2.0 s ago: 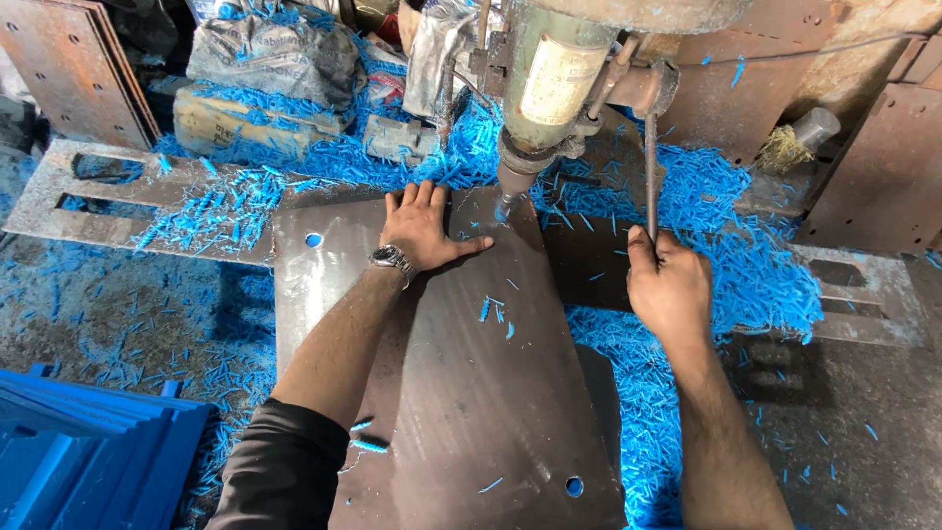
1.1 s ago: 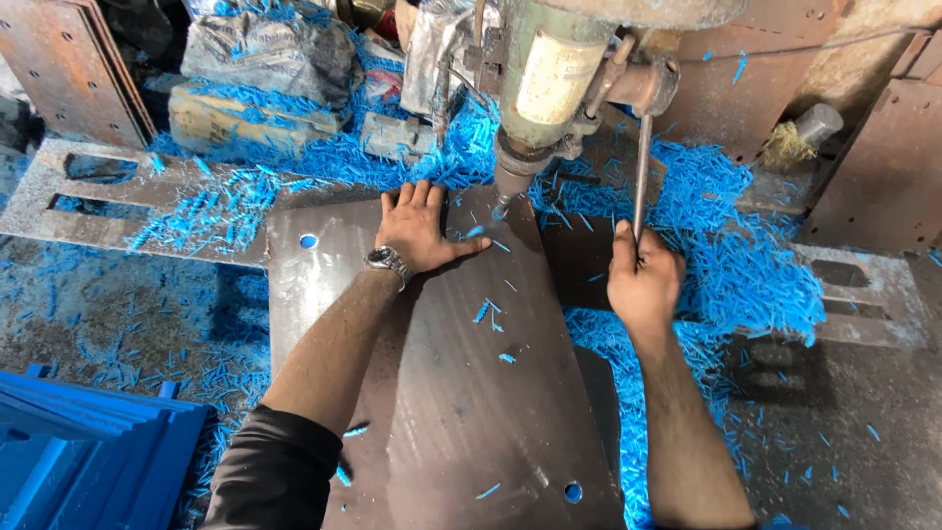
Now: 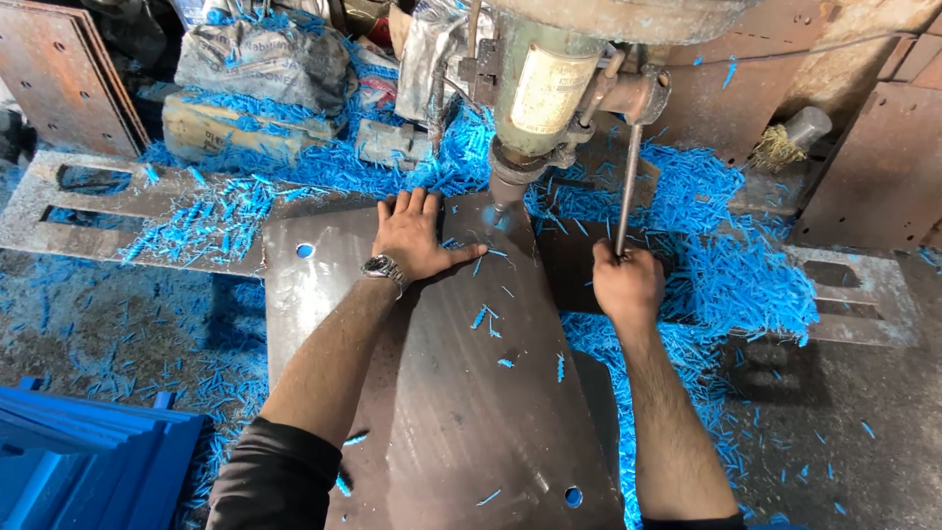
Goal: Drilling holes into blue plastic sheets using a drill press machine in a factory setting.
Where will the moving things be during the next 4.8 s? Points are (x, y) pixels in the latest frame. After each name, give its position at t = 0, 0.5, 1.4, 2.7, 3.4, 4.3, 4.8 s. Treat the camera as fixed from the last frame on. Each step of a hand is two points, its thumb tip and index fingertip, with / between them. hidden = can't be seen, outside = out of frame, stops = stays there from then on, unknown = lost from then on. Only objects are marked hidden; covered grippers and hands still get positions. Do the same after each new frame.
drill press feed lever: (629, 188) (626, 192) (623, 179) (620, 160) (621, 150) (622, 135) (622, 132)
right hand: (604, 248)/(600, 272) (606, 234)/(597, 254) (603, 208)/(593, 227) (600, 176)/(589, 193) (593, 170)/(586, 171) (591, 141)/(596, 145) (609, 139)/(612, 150)

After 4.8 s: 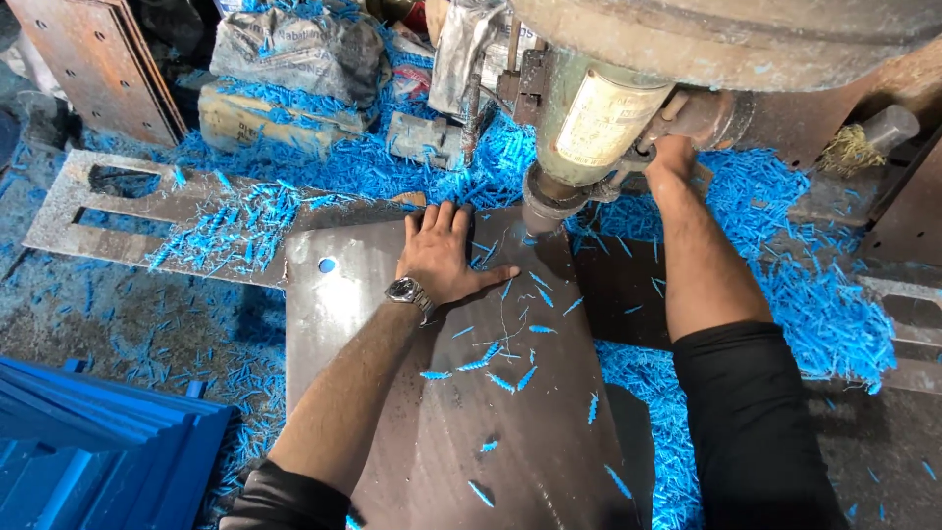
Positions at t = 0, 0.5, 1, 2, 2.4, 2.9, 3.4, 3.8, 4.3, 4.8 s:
brown metal template plate on stacked plastic sheets: (462, 411) (447, 406) (449, 410) (451, 408) (453, 405) (457, 412) (452, 448) (431, 467) (434, 495) (438, 471)
drill press feed lever: (670, 132) (664, 138) (662, 146) (688, 149) (674, 191) (842, 84) (915, 161) stops
left hand: (513, 276)/(468, 212) (506, 275)/(462, 214) (504, 279)/(461, 216) (506, 279)/(464, 215) (509, 275)/(466, 213) (511, 274)/(461, 212) (522, 313)/(480, 241) (695, 510)/(686, 462) outside outside
right hand: (653, 138)/(656, 149) (688, 147)/(659, 153) (688, 141)/(663, 132) (612, 142)/(621, 137) (607, 244)/(638, 254) outside (669, 376)/(640, 386) (752, 403)/(701, 417) (583, 337)/(601, 310) (568, 280)/(586, 263)

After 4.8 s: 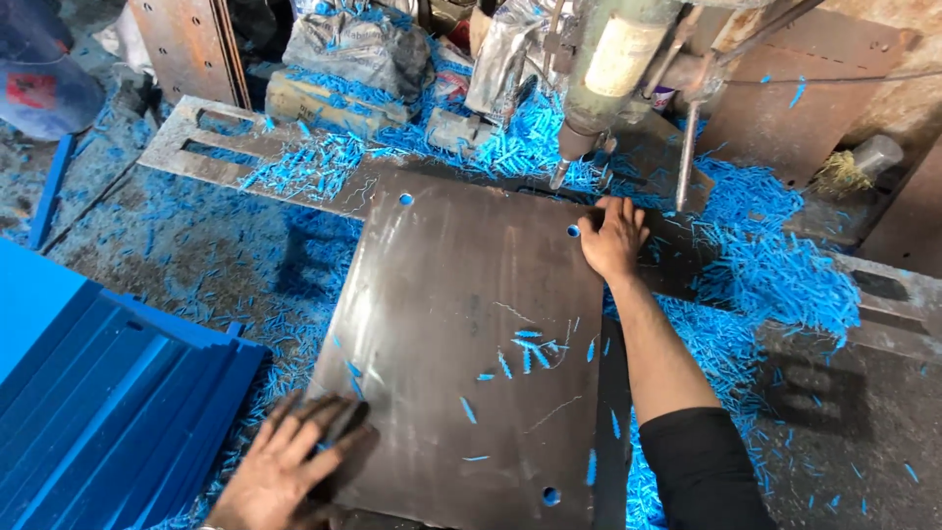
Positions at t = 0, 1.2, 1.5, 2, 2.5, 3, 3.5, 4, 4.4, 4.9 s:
brown metal template plate on stacked plastic sheets: (468, 343) (437, 351) (442, 339) (463, 315) (466, 302) (466, 299) (460, 306) stops
drill press feed lever: (773, 28) (773, 28) (773, 28) (773, 28) (773, 28) (773, 28) (773, 28) (805, 13) (748, 134) (723, 149)
left hand: (339, 520)/(370, 428) (215, 331)/(238, 332) (282, 334)/(263, 312) (312, 278)/(297, 257) (319, 263)/(304, 243) (321, 263)/(301, 246) (511, 220)/(472, 167) (542, 214)/(500, 166) stops
right hand: (585, 220)/(600, 208) (632, 417)/(657, 398) (629, 414)/(655, 383) (639, 404)/(664, 376) (635, 392)/(663, 368) (632, 394)/(662, 367) (905, 129)/(926, 107) outside/(896, 10) (770, 189)/(786, 166) (729, 220)/(739, 209)

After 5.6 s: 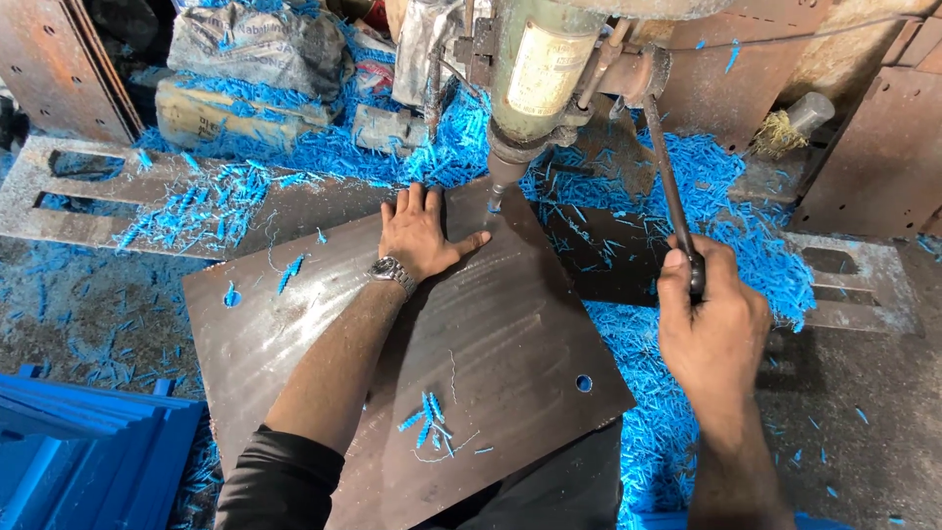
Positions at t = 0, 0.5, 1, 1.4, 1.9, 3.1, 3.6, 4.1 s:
drill press feed lever: (671, 191) (666, 194) (663, 188) (664, 190) (656, 188) (648, 189) (640, 185) (636, 181)
right hand: (674, 257)/(678, 245) (667, 258)/(673, 247) (665, 257)/(667, 245) (665, 257)/(666, 248) (656, 257)/(655, 249) (632, 261)/(638, 250) (623, 259)/(631, 251) (609, 253)/(626, 248)

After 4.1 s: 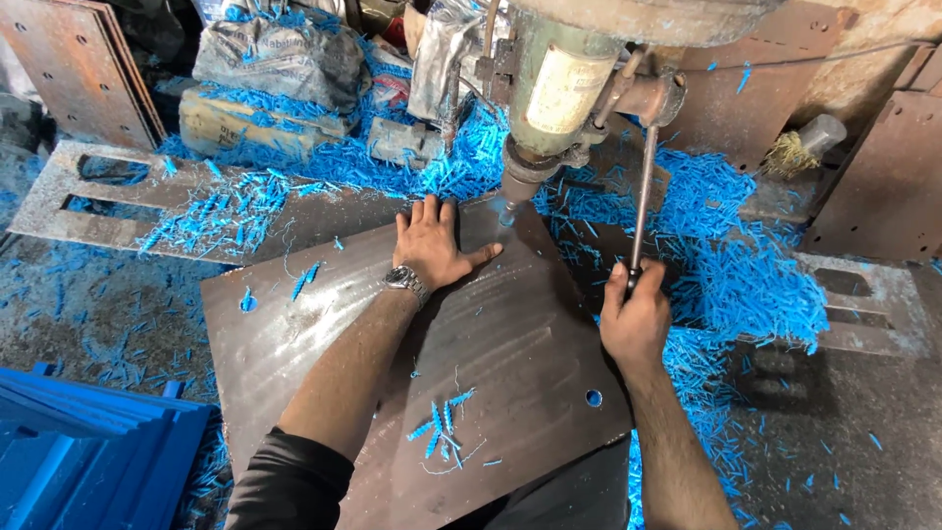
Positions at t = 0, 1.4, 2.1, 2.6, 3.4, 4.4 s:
drill press feed lever: (643, 203) (628, 193) (627, 187) (623, 177) (621, 166) (618, 158)
right hand: (616, 273)/(633, 268) (600, 245)/(621, 245) (594, 230)/(613, 232) (591, 214)/(614, 216) (588, 189)/(616, 189) (593, 172)/(629, 161)

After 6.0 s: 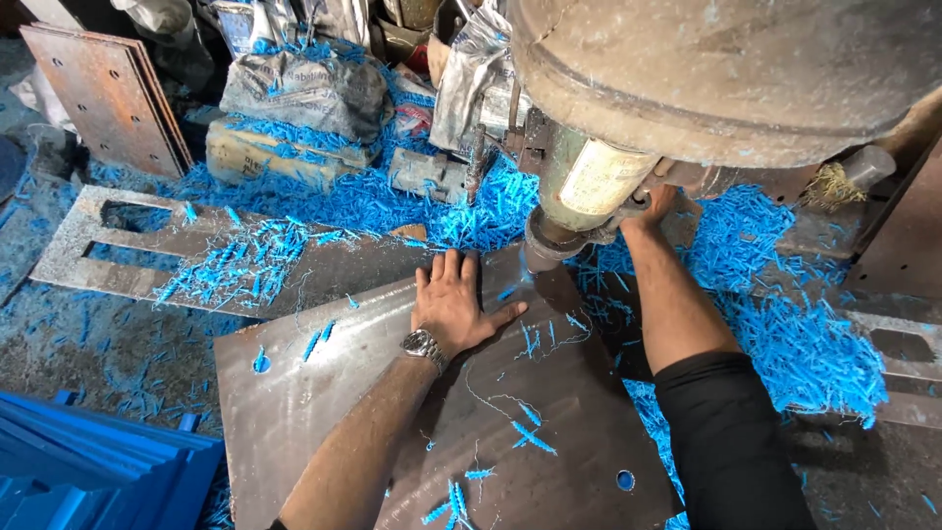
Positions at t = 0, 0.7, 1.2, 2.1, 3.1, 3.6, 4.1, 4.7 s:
brown metal template plate on stacked plastic sheets: (439, 428) (438, 428) (436, 428) (451, 505) (403, 437) (402, 469) (427, 440) (447, 441)
drill press feed lever: (658, 184) (673, 238) (819, 136) (858, 110) stops
left hand: (521, 311)/(473, 253) (522, 304)/(471, 249) (523, 306)/(468, 251) outside/(517, 502) (226, 523)/(199, 474) (243, 460)/(224, 434) (271, 438)/(267, 411) (300, 410)/(291, 387)
right hand: (675, 181)/(658, 167) (621, 297)/(648, 309) outside/(892, 103) (585, 344)/(594, 320) (598, 393)/(627, 376) outside outside outside

